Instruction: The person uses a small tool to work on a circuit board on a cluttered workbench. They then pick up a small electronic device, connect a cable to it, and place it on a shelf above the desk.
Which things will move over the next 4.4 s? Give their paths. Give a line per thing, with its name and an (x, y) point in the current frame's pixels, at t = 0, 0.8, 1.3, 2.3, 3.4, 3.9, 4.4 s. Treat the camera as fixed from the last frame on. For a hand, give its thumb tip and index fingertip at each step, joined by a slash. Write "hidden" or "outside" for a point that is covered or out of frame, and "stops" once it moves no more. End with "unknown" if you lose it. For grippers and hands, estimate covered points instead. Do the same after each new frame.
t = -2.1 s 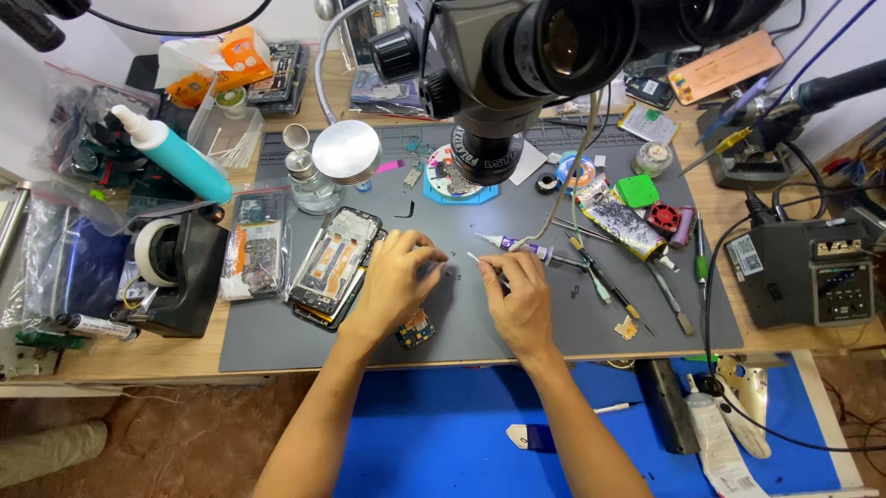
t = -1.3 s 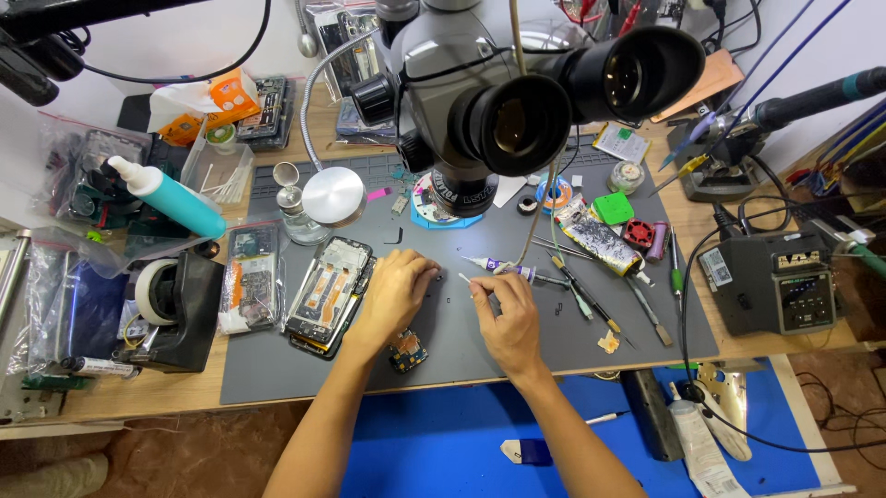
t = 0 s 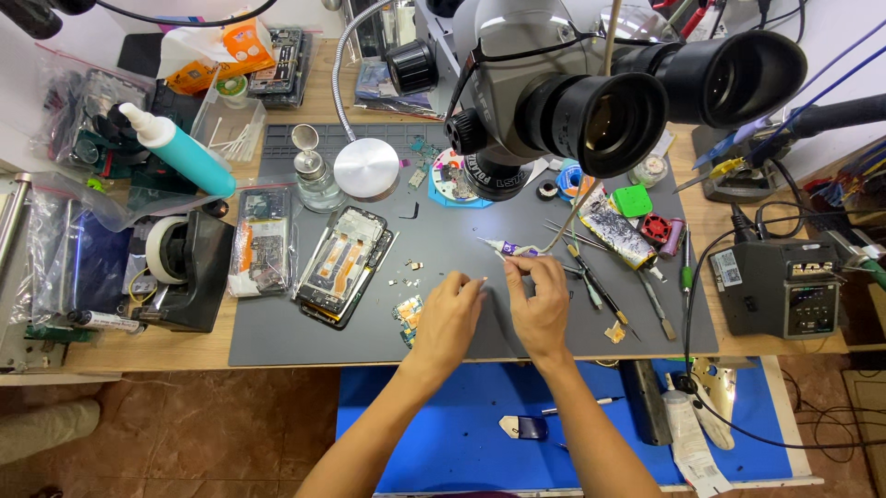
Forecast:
small blade tool with black handle: (514, 266) (487, 282) (456, 274) (442, 271) (469, 252) (476, 270) (467, 277)
left hand: (481, 294)/(479, 287) (421, 271)/(426, 266) (414, 270)/(415, 263) (416, 269)/(417, 265) (373, 258)/(377, 249) (390, 283)/(379, 279) (396, 270)/(390, 272)
right hand: (508, 261)/(508, 261) (479, 278)/(479, 279) (449, 270)/(448, 269) (434, 266)/(435, 267) (470, 252)/(458, 245) (475, 269)/(463, 264) (464, 275)/(455, 271)

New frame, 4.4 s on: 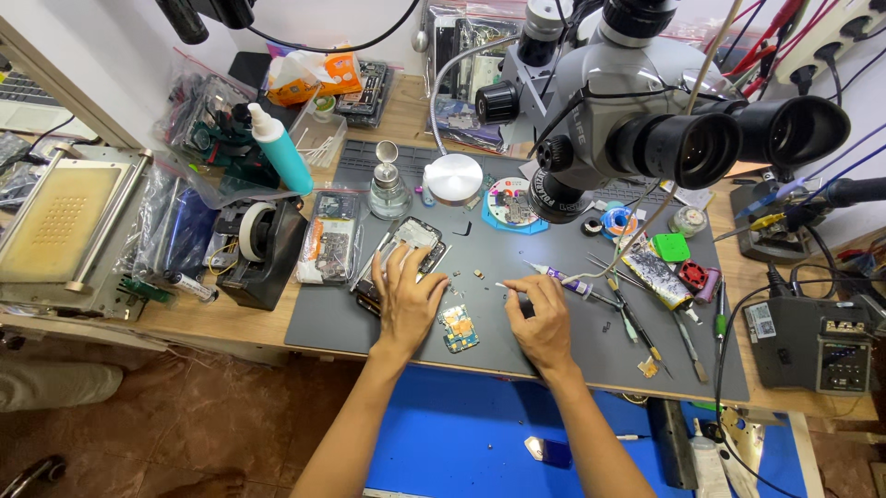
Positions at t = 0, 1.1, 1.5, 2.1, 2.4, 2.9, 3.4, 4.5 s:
small blade tool with black handle: (516, 293) (523, 288) (506, 285) (495, 282) (494, 285) (485, 289) stops
left hand: (448, 280)/(442, 281) (460, 284)/(456, 281) (451, 270)/(452, 267) (465, 271)/(469, 271) (464, 273)/(469, 273) (461, 273)/(466, 271) (461, 272)/(467, 268) (458, 279)/(466, 272)
right hand: (513, 291)/(506, 285) (520, 286)/(512, 279) (503, 285)/(496, 276) (488, 282)/(482, 273) (487, 285)/(481, 279) (478, 289)/(478, 286) (475, 287)/(474, 283) (472, 289)/(471, 283)

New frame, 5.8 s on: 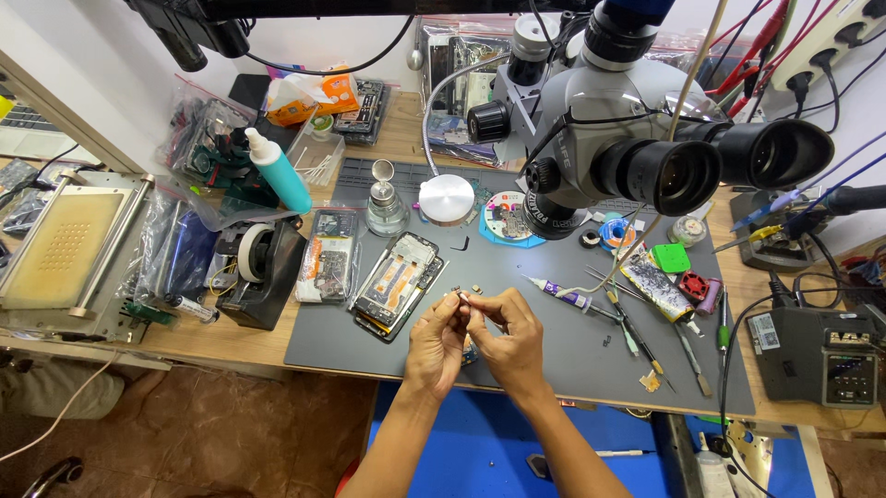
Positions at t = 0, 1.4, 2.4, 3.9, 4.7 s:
small blade tool with black handle: (479, 310) (525, 305) (522, 305) (514, 306) (541, 302)
tiny metallic phone component: (458, 293) (453, 276) (461, 281) stops
tiny black oblong phone part: hidden hidden hidden (482, 299) (500, 327)
left hand: (455, 298)/(462, 292) (450, 281)/(451, 269) (447, 297)/(443, 298) (480, 310)/(482, 293) (440, 284)/(446, 281)
right hand: (473, 310)/(471, 297) (520, 302)/(518, 291) (517, 304)/(513, 301) (520, 300)/(513, 296) (542, 299)/(534, 291)

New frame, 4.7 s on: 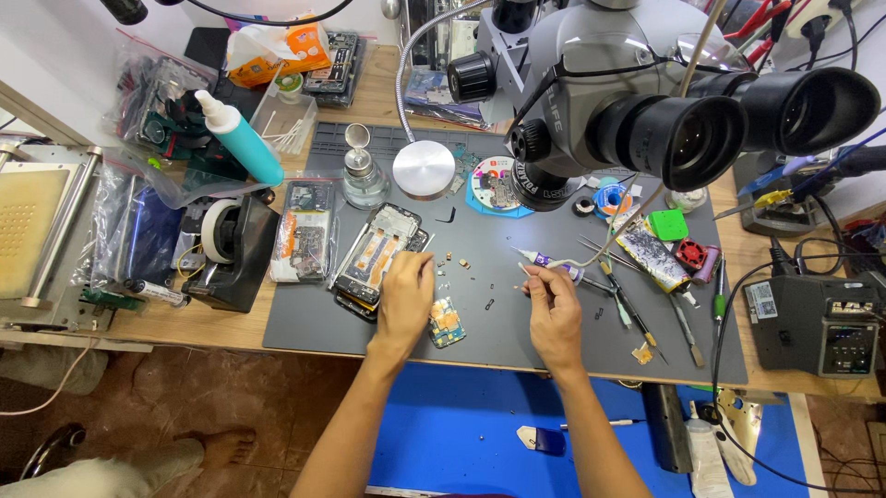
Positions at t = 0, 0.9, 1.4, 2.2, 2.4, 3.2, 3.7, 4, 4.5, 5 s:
small blade tool with black handle: (533, 279) (520, 283) (520, 284) (512, 290) (511, 300) (516, 287) (513, 289) stops
right hand: (534, 276)/(526, 268) (514, 284)/(513, 275) (517, 284)/(516, 276) (510, 291)/(504, 288) (509, 300)/(503, 297) (516, 291)/(511, 283) (513, 293)/(507, 286) stops

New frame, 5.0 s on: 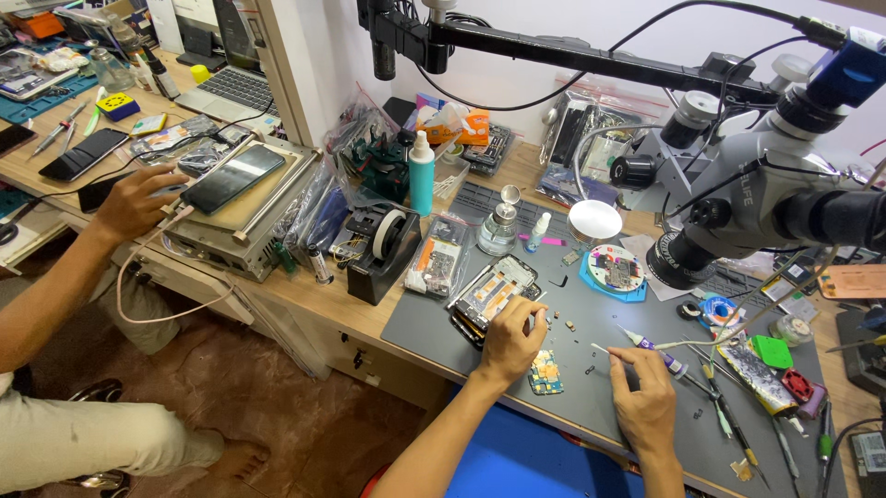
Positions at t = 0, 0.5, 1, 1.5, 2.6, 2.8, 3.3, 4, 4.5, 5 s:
small blade tool with black handle: (615, 356) (604, 341) (597, 324) (607, 324) (590, 335) (589, 335) (587, 335) (595, 335) stops
left hand: (540, 314)/(546, 310) (543, 314)/(548, 311) (554, 315)/(555, 309) (558, 315)/(553, 314) (565, 326)/(572, 323) (561, 322)/(565, 321) stops
right hand: (615, 360)/(609, 353) (606, 345)/(599, 335) (596, 324)/(593, 319) (606, 323)/(603, 318) (589, 332)/(585, 329) (589, 334)/(586, 330) (585, 336)/(581, 331) (593, 333)/(588, 329) stops

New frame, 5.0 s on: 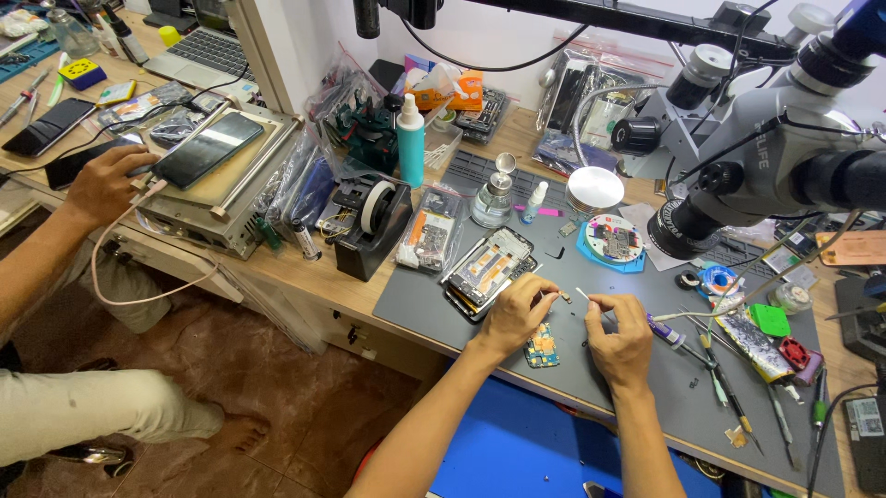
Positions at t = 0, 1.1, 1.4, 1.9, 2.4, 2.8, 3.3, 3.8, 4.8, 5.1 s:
small blade tool with black handle: (597, 304) (598, 303) (598, 303) (596, 303) (595, 305) (594, 305) (599, 302) (599, 302) (578, 311) (569, 316)
left hand: (556, 293)/(558, 291) (555, 294)/(557, 292) (555, 294)/(557, 292) (554, 297)/(556, 293) (554, 299)/(557, 294) (555, 299)/(556, 295) (555, 302)/(557, 298) (556, 300)/(557, 297) (543, 306)/(544, 304) (541, 308)/(541, 307)
right hand: (595, 302)/(590, 299) (597, 301)/(593, 297) (597, 301)/(593, 297) (595, 305)/(592, 300) (594, 307)/(591, 303) (593, 303)/(590, 302) (601, 302)/(595, 298) (599, 303)/(594, 298) (574, 309)/(576, 308) (564, 311)/(567, 313)

